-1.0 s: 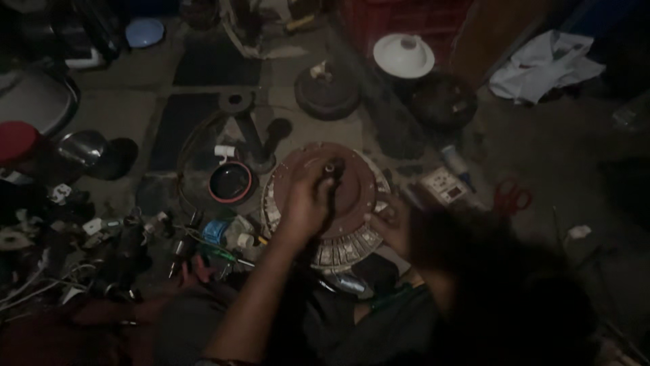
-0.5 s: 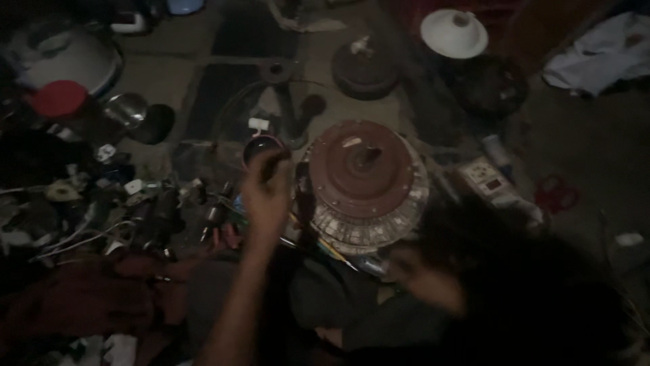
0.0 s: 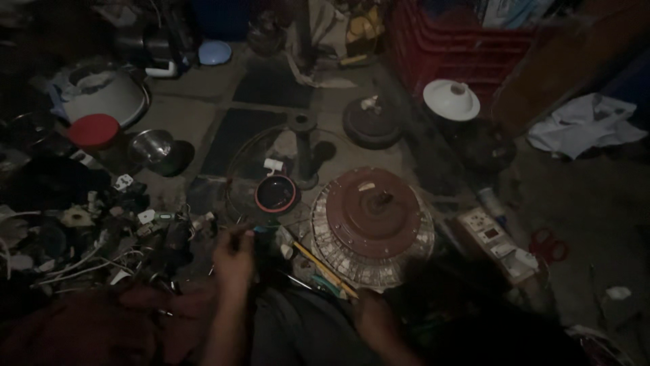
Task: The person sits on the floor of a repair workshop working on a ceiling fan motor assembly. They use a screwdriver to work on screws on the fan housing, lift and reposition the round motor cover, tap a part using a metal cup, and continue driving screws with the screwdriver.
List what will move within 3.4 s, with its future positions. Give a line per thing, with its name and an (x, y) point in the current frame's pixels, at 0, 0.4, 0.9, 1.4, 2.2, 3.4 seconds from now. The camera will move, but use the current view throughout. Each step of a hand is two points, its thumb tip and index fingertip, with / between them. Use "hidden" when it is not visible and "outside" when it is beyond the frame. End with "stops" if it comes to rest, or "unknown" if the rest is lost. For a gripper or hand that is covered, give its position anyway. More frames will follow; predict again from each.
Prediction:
long screwdriver with green handle and yellow shaft: (309, 256) (309, 278) (428, 207) (455, 119) (455, 122) (454, 128)
left hand: (249, 232)/(246, 223) (324, 285)/(316, 272) (398, 228)/(405, 209) (427, 152)/(427, 144) (422, 154)/(425, 148) (407, 145)/(410, 136)
right hand: (351, 297)/(357, 300) (368, 316)/(372, 311) (482, 220)/(488, 205) (476, 75)/(525, 3) (479, 79)/(524, 23) (487, 81)/(533, 37)

